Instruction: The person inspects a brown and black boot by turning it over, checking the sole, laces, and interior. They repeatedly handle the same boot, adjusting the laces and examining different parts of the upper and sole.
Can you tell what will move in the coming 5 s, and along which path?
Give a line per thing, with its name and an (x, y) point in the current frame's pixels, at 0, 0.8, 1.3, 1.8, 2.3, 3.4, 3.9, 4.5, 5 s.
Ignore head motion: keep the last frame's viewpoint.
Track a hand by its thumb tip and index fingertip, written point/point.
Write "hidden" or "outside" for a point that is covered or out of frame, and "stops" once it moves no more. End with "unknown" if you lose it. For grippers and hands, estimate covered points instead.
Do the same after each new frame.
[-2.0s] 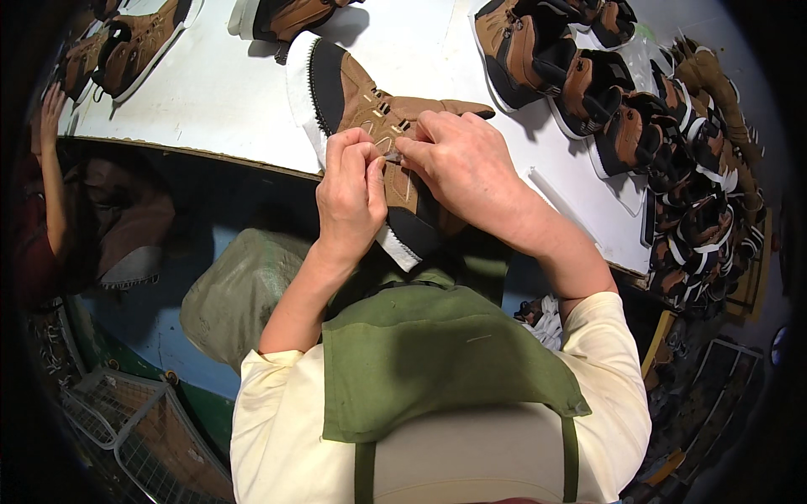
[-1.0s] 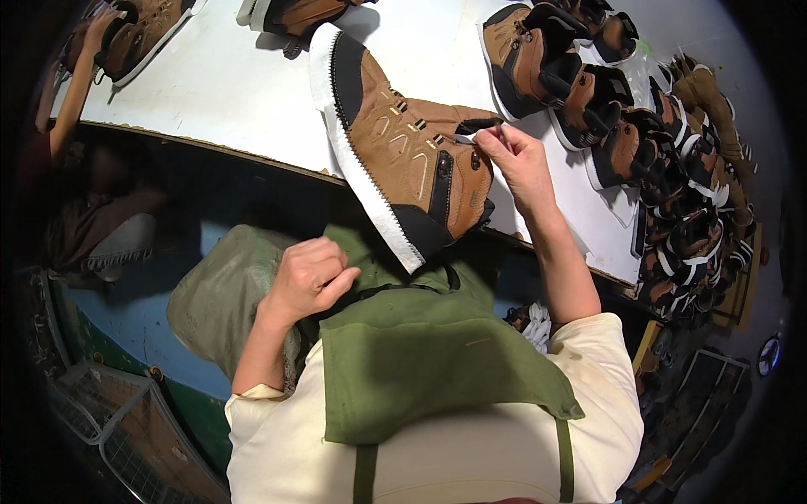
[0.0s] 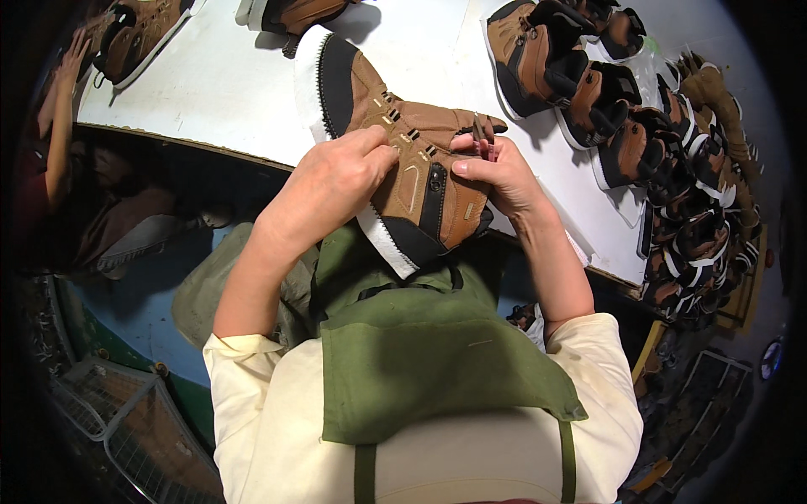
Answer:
small thread snips: (483, 137) (478, 136) (465, 137) (462, 143) (462, 145) (461, 148) (461, 149) (465, 151) (467, 160)
left hand: (378, 166)/(380, 160) (372, 173)/(372, 161) (373, 166)/(376, 152) (368, 168)/(379, 155) (369, 166)/(373, 156) (370, 172)/(368, 161) (374, 171)/(377, 161) (369, 173)/(364, 166) (376, 174)/(372, 170)
right hand: (454, 167)/(447, 147) (462, 154)/(448, 143) (448, 160)/(413, 140) (445, 172)/(406, 141) (444, 175)/(407, 142) (443, 179)/(406, 144) (442, 177)/(406, 147) (446, 181)/(410, 144) (446, 191)/(410, 149)

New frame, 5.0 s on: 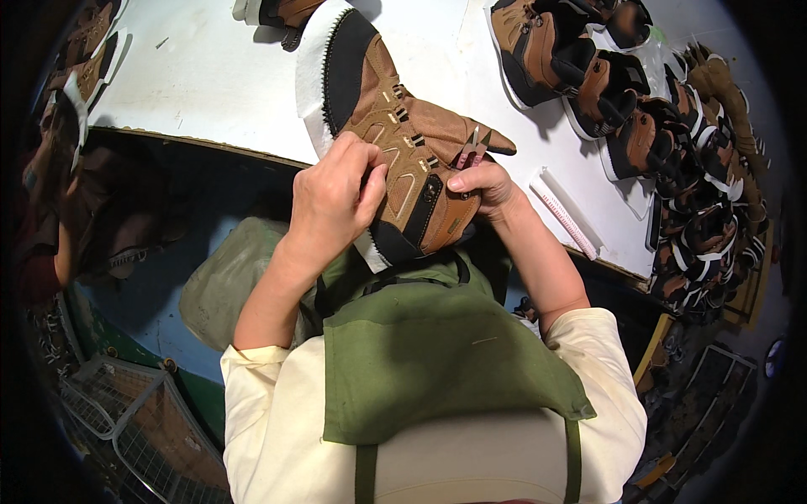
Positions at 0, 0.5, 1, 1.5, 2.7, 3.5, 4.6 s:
small thread snips: (473, 151) (471, 152) (478, 148) (478, 153) (515, 144) (392, 146) (392, 143)
left hand: (379, 167)/(375, 162) (373, 170)/(369, 167) (316, 163)/(318, 150) (383, 177)/(374, 160) (365, 156)/(359, 156) (368, 144)/(362, 142) (368, 141)/(363, 138)
right hand: (451, 183)/(414, 140) (453, 184)/(414, 138) (461, 179)/(421, 131) (459, 186)/(419, 137) (512, 165)/(500, 143) (412, 152)/(422, 146) (419, 149)/(422, 146)

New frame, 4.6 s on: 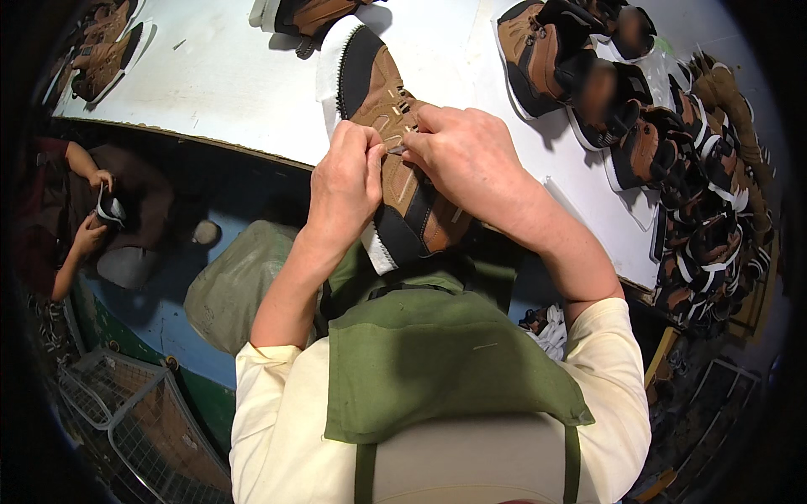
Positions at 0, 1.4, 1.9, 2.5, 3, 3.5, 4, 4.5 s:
brown and black boot: (395, 146) (409, 149) (404, 147) (404, 148) (406, 152) (406, 149) (416, 144) (420, 148)
small thread snips: (400, 150) (522, 170) (490, 179) (488, 179) (488, 183) (489, 187) (493, 185) (498, 188)
left hand: (377, 147)/(373, 144) (323, 221)/(318, 192) (371, 163)/(388, 143) (376, 166)/(386, 146) (377, 165)/(390, 146) (381, 154)/(390, 134) (391, 155)/(395, 134) (400, 159)/(403, 134)
right hand: (426, 156)/(428, 153) (495, 159)/(486, 177) (450, 192)/(446, 175) (448, 190)/(445, 173) (449, 193)/(446, 177) (449, 198)/(447, 174) (456, 194)/(451, 175) (459, 195)/(457, 176)

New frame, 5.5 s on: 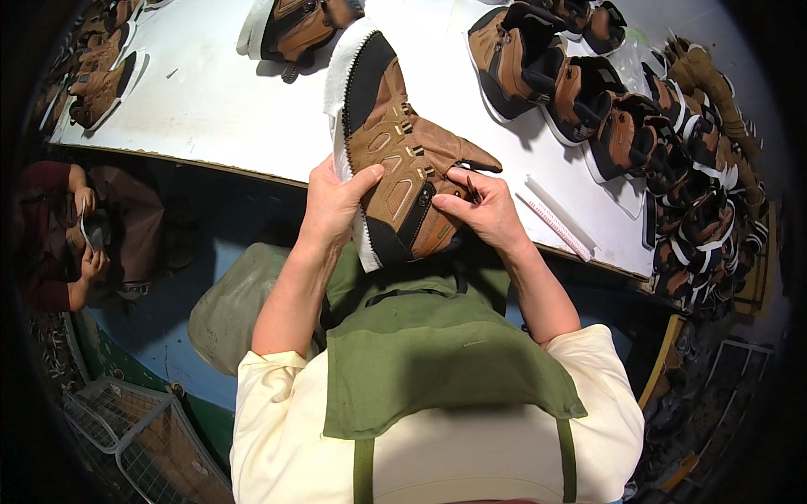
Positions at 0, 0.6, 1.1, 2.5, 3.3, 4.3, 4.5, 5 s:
small thread snips: (472, 192) (477, 195) (469, 212) (468, 213) (474, 206) stops
left hand: (381, 167)/(378, 148) (386, 182)/(386, 151) (382, 179)/(382, 158) (382, 180)/(383, 156) (374, 191)/(381, 162) (377, 190)/(380, 158) (377, 188)/(376, 155) (373, 169)/(378, 158)
right hand: (435, 201)/(433, 179) (440, 203)/(437, 188) (431, 219)/(434, 198) (431, 221)/(434, 200) (437, 214)/(441, 195) stops

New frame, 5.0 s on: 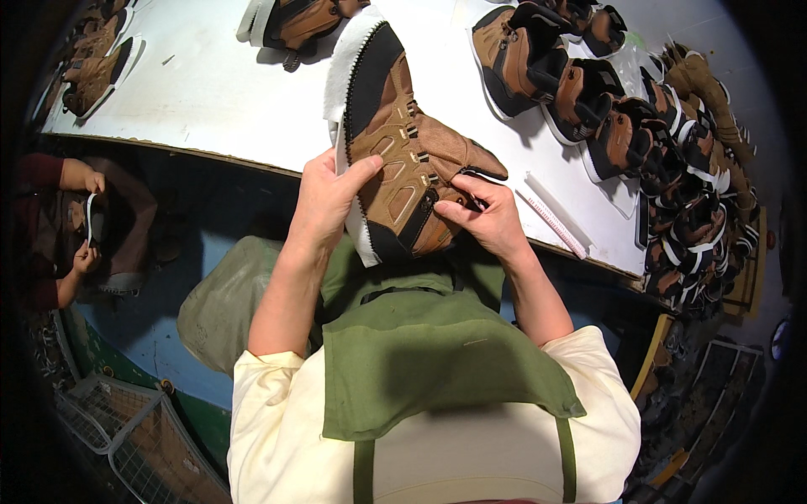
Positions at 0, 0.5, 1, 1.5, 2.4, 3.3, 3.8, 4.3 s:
brown and black boot: (397, 151) (393, 151) (394, 149) (401, 150) (395, 149) (398, 154) (421, 144) (427, 146)
small thread snips: (473, 200) (471, 197) (470, 193) (471, 191) (462, 193) (473, 174) (513, 161) (510, 163)
left hand: (377, 161)/(381, 150) (355, 126)/(376, 132) (352, 124)/(375, 129) (364, 143)/(370, 140) (362, 142)/(367, 132) (350, 179)/(348, 160) (379, 170)/(377, 135) (406, 174)/(395, 137)
right hand: (437, 207)/(439, 187) (434, 203)/(436, 180) (435, 199)/(435, 180) (437, 195)/(438, 172) (428, 200)/(433, 175) (435, 180)/(433, 158) (470, 162)/(470, 136) (467, 163)/(468, 140)

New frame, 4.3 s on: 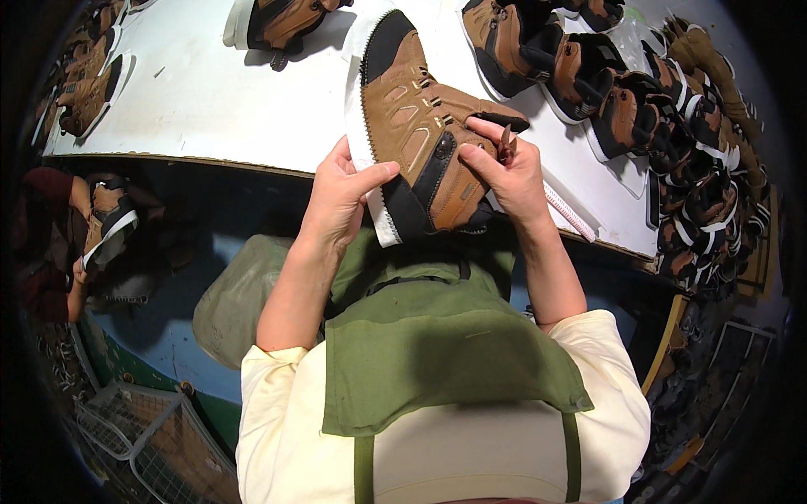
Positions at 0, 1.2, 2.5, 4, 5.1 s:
brown and black boot: (419, 134) (437, 123) (456, 65) outside (462, 2)
small thread snips: (507, 146) (528, 146) (598, 4) hidden (485, 23)
brown and black boot: (284, 18) (284, 18) (284, 18) (284, 18) outside
left hand: (397, 164)/(385, 127) (376, 99)/(394, 92) outside (251, 69)/(284, 26) (271, 2)/(255, 9)
right hand: (461, 149)/(462, 124) (494, 138)/(483, 125) outside/(550, 21) outside (509, 34)/(486, 12)

